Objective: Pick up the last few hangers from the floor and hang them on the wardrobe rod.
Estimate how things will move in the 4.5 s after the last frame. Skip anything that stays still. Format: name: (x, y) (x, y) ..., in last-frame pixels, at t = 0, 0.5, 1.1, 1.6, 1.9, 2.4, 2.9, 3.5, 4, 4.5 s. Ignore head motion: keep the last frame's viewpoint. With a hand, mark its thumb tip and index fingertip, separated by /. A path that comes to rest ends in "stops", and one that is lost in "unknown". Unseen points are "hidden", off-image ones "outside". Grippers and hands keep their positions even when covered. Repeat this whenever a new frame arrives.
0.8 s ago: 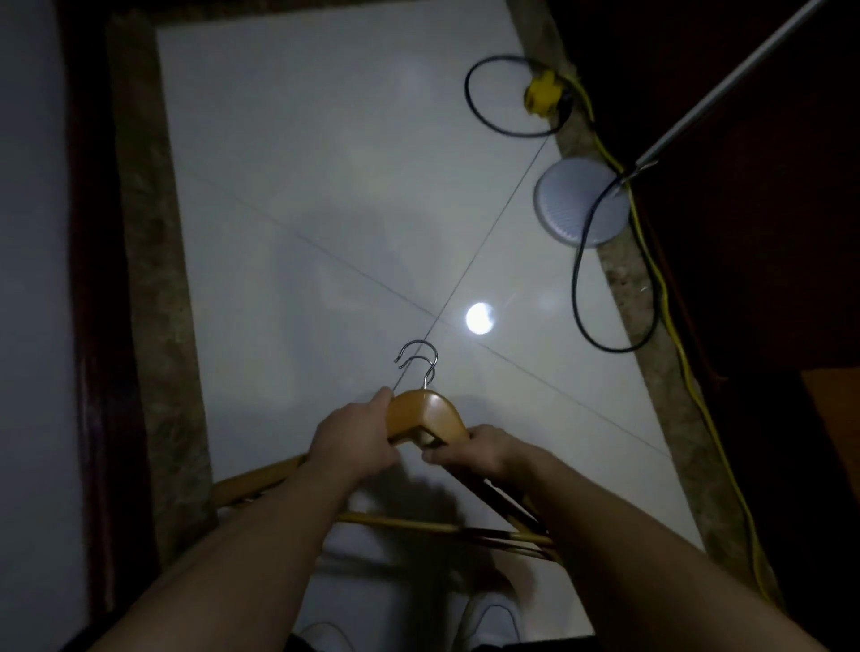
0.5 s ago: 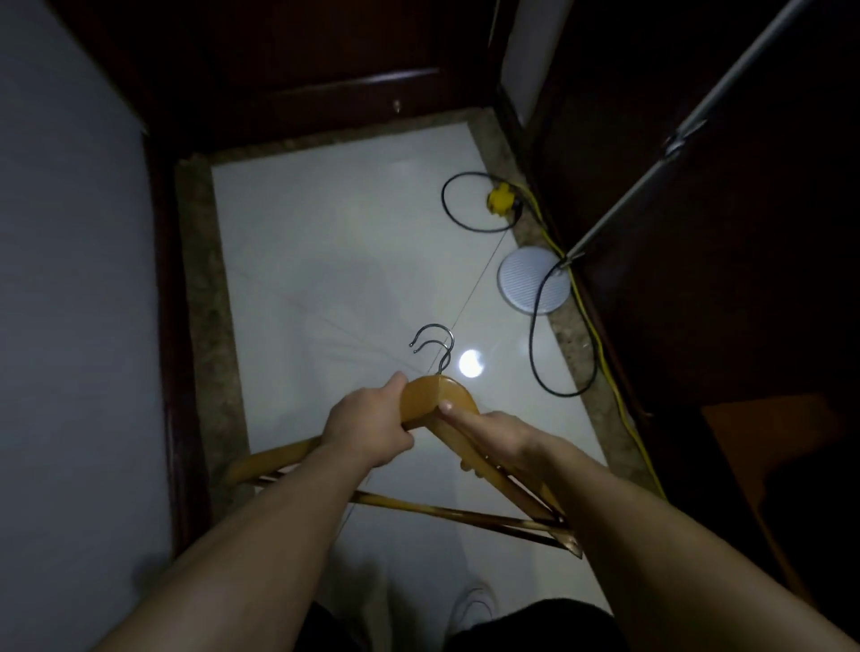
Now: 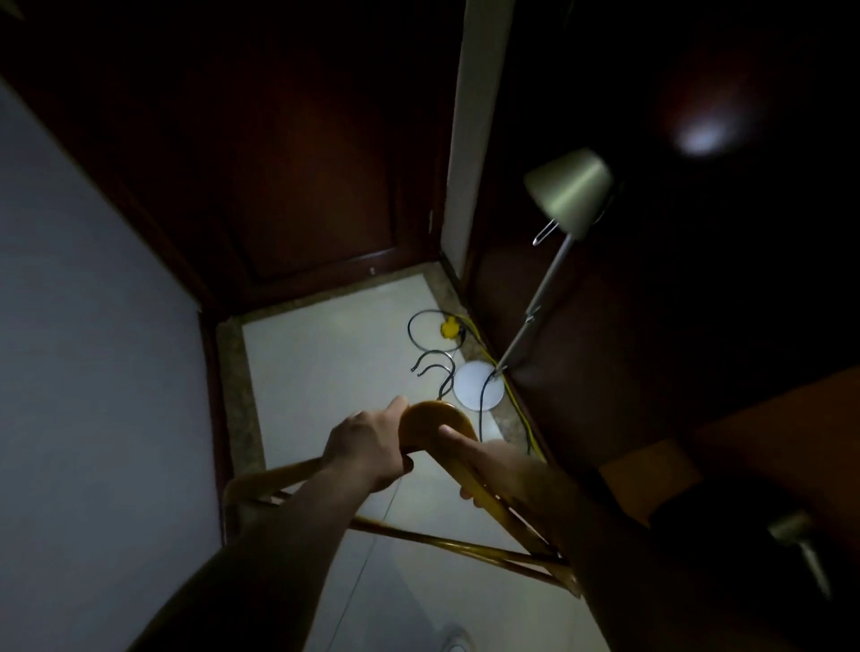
wooden hanger with metal hook: (431, 425) (721, 267) hidden hidden hidden hidden hidden hidden hidden hidden
wooden hanger with metal hook: (442, 417) (749, 254) hidden hidden hidden hidden hidden hidden hidden hidden
left hand: (411, 447)/(406, 408) (668, 322)/(660, 237) unknown
right hand: (439, 432)/(458, 480) (776, 312)/(745, 403) unknown

